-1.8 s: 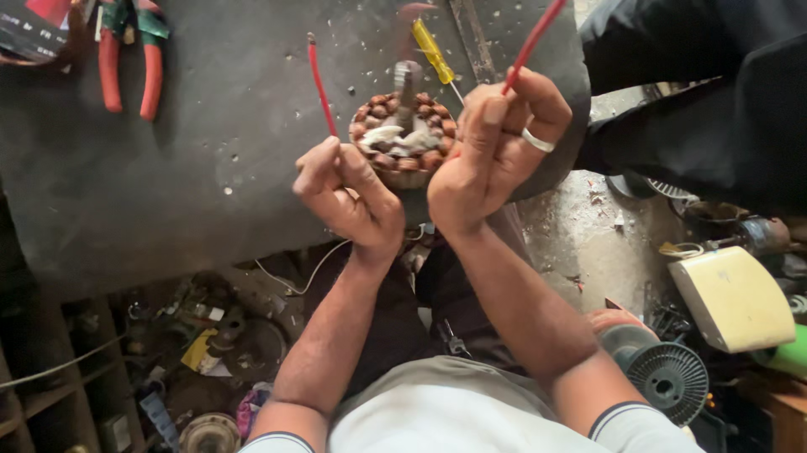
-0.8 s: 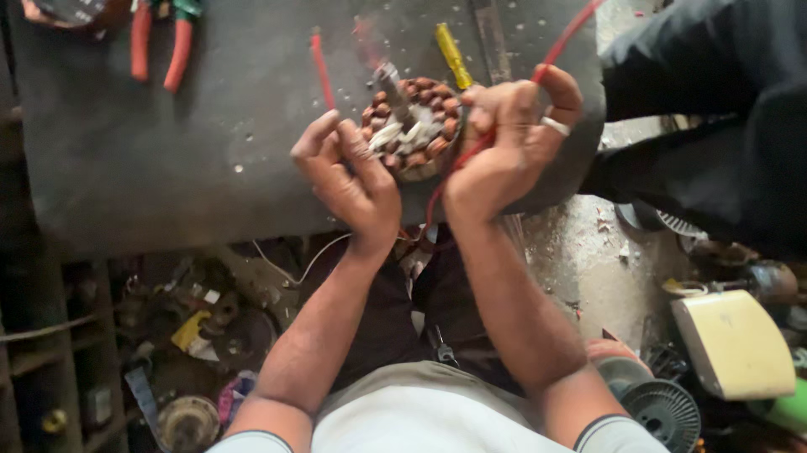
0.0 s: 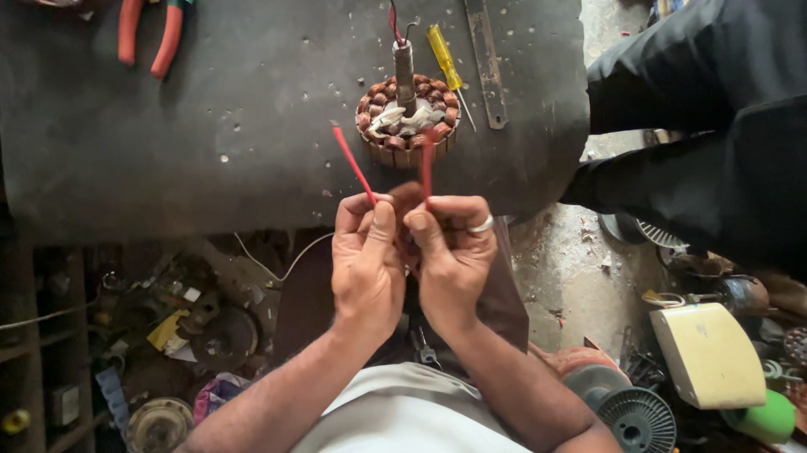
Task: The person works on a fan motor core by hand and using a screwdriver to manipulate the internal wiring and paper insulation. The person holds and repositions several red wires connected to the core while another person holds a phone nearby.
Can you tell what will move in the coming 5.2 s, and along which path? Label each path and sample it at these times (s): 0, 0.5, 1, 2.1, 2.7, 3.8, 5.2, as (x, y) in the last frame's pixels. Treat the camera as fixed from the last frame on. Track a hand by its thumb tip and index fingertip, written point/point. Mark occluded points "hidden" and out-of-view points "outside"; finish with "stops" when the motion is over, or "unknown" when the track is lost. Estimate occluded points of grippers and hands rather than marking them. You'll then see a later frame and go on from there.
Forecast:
fan motor core with copper windings: (407, 118) (407, 118) (407, 118) (403, 108) (401, 105) (400, 106) (393, 105)
yellow-handled screwdriver: (450, 72) (450, 72) (450, 72) (519, 150) (491, 135) (483, 139) (451, 108)
red test lead wire: (358, 171) (354, 196) (229, 164) (298, 80) (300, 75) stops
red test lead wire: (426, 170) (345, 168) (229, 155) (308, 71) (311, 64) stops
left hand: (375, 206)/(382, 195) (374, 237)/(387, 224) (293, 197)/(337, 199) (384, 148)/(338, 118) (385, 145)/(333, 124) (385, 148)/(339, 121) (387, 147)/(342, 117)
right hand: (420, 218)/(432, 211) (402, 243)/(402, 234) (347, 220)/(352, 194) (487, 162)/(518, 131) (466, 144)/(514, 120) (456, 121)/(493, 111) (408, 98)/(429, 91)

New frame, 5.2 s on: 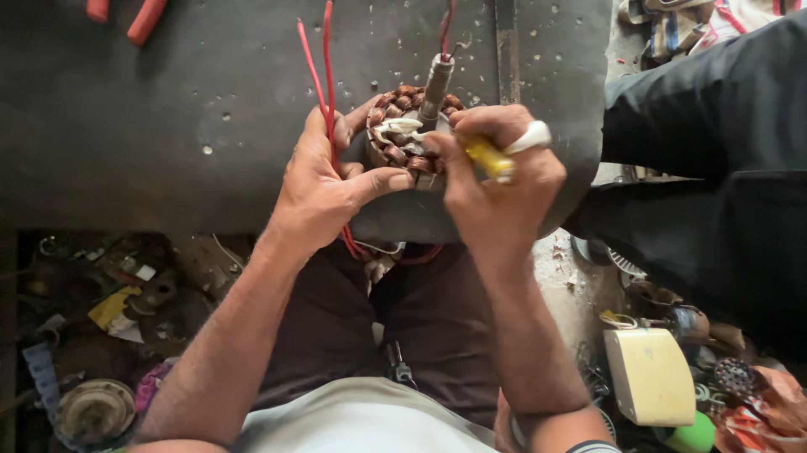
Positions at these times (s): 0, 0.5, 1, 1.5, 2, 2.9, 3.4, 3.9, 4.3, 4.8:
yellow-handled screwdriver: (484, 156) (553, 166) (509, 151) (506, 151) (588, 151) (530, 150) (528, 148) (522, 138) (502, 120) (531, 163)
left hand: (398, 174)/(352, 134) (393, 173)/(340, 140) (397, 174)/(358, 125) (397, 179)/(359, 123) (397, 174)/(357, 127) (390, 177)/(369, 108) (392, 177)/(369, 114) (386, 175)/(364, 114) (386, 175)/(358, 131) (391, 171)/(361, 126)
right hand: (434, 132)/(461, 132) (531, 163)/(610, 134) (438, 184)/(451, 149) (435, 176)/(442, 153) (535, 149)/(603, 96) (478, 144)/(624, 133) (473, 147)/(551, 116) (475, 135)/(496, 126) (470, 125)/(559, 80) (482, 147)/(638, 146)

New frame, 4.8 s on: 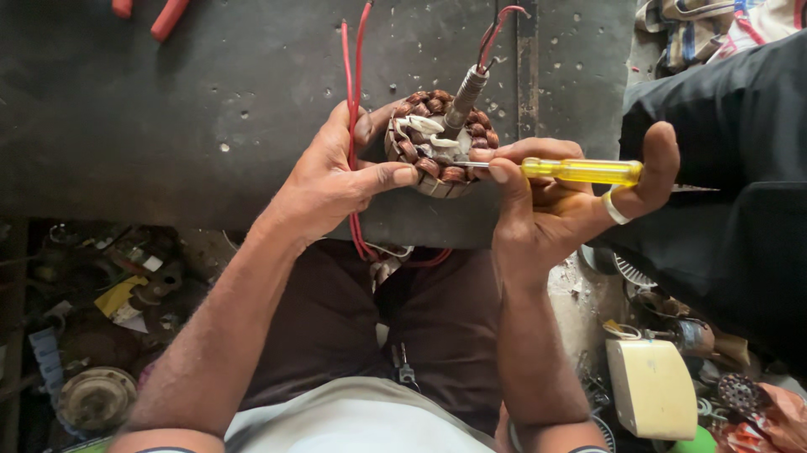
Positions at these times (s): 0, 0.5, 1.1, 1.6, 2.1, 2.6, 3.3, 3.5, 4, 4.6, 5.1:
yellow-handled screwdriver: (550, 169) (545, 183) (541, 161) (524, 140) (541, 184) (523, 180) (522, 145) (544, 167) (532, 174) (533, 137) (542, 193)
red test lead wire: (349, 78) (348, 74) (351, 78) (354, 77) (348, 71) (346, 66) (345, 66) (347, 56) stops
red test lead wire: (358, 69) (360, 67) (362, 71) (366, 70) (360, 64) (358, 60) (359, 62) (359, 51) (363, 52) stops
left hand: (408, 170)/(381, 123) (410, 168)/(387, 121) (409, 172)/(390, 118) (407, 175)/(389, 123) (405, 165)/(361, 131) (404, 161)/(365, 128) (401, 163)/(388, 106) (400, 157)/(379, 109) (401, 158)/(370, 119) stops
right hand: (501, 150)/(661, 157) (504, 160)/(646, 177) (497, 145)/(598, 150) (484, 147)/(561, 120) (495, 155)/(641, 173) (484, 150)/(584, 177) (474, 138)/(561, 112) (498, 150)/(621, 154) (487, 152)/(598, 168) (492, 135)/(591, 108) (503, 168)/(632, 196)

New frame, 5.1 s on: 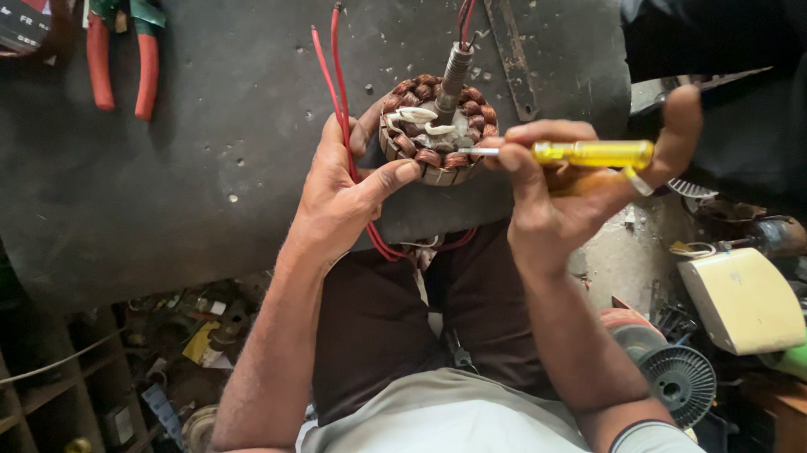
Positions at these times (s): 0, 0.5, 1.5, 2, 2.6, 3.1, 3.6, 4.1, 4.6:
yellow-handled screwdriver: (560, 154) (545, 201) (472, 284) (456, 283) (565, 135) (553, 132) (552, 121) stops
left hand: (407, 164)/(369, 138) (411, 162)/(378, 117) (412, 166)/(381, 117) (413, 163)/(386, 110) (416, 166)/(383, 106) (414, 166)/(380, 117) (416, 167)/(383, 110) stops
right hand: (511, 140)/(657, 127) (485, 181)/(539, 170) (440, 188)/(455, 217) (436, 185)/(444, 215) (509, 131)/(684, 108) (499, 138)/(649, 98) (497, 132)/(635, 72) (498, 133)/(638, 84) (492, 126)/(633, 76)

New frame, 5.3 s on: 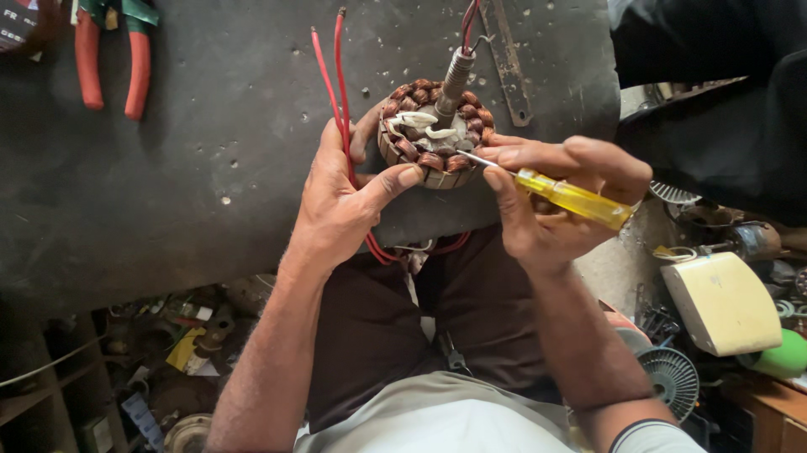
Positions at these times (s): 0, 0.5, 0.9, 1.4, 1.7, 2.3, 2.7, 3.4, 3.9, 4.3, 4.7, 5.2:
yellow-handled screwdriver: (550, 190) (545, 197) (524, 229) (541, 205) (527, 227) (458, 32) (415, 55) stops
red test lead wire: (328, 86) (328, 88) (326, 89) (327, 88) (326, 88) (305, 107) (277, 128) (409, 228) (192, 102) (268, 160) (289, 189) (281, 197)
red test lead wire: (340, 78) (341, 81) (338, 82) (338, 80) (336, 80) (313, 95) (282, 112) (442, 224) (653, 165) (537, 184) (482, 203) (474, 213)
left hand: (412, 169)/(382, 115) (411, 172)/(379, 123) (410, 170)/(381, 117) (410, 172)/(378, 123) (406, 170)/(379, 119) (400, 170)/(345, 159) (385, 175)/(337, 164) (444, 283)/(441, 229) (261, 223)/(259, 177) outside outside outside
right hand: (493, 159)/(566, 137) (482, 177)/(527, 170) (467, 190)/(513, 204) (481, 177)/(526, 176) (464, 192)/(509, 201) (468, 72)/(478, 18) (542, 253)/(553, 216) (441, 336)/(449, 307) (634, 232)/(653, 191) (546, 243)/(565, 212) (500, 253)/(512, 237) (497, 264)/(504, 247)

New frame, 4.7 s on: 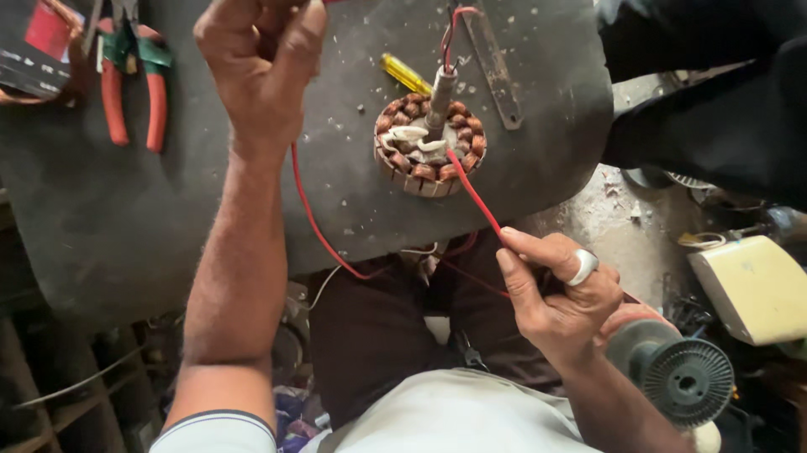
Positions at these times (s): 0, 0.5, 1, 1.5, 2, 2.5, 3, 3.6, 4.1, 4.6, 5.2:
red test lead wire: (482, 205) (474, 215) (474, 220) (472, 220) (469, 212) (472, 210) (489, 205) (493, 205) (492, 203) (507, 187) (489, 207)
left hand: (313, 6)/(304, 21) (306, 9)/(299, 18) (321, 14)/(322, 2) (321, 17)/(323, 7) (315, 4)/(312, 12) (314, 5)/(310, 22) (322, 15)/(324, 5) (319, 21)/(320, 10) (319, 13)/(319, 7) (316, 10)/(315, 7) (319, 14)/(313, 20)
right hand: (503, 250)/(511, 234) (501, 261)/(505, 244) (499, 269)/(502, 252) (498, 269)/(501, 252) (495, 266)/(496, 247) (503, 257)/(507, 240) (527, 247)/(531, 231) (530, 249)/(534, 232) (529, 241)/(532, 227) (539, 233)/(544, 217) (534, 244)/(533, 228)

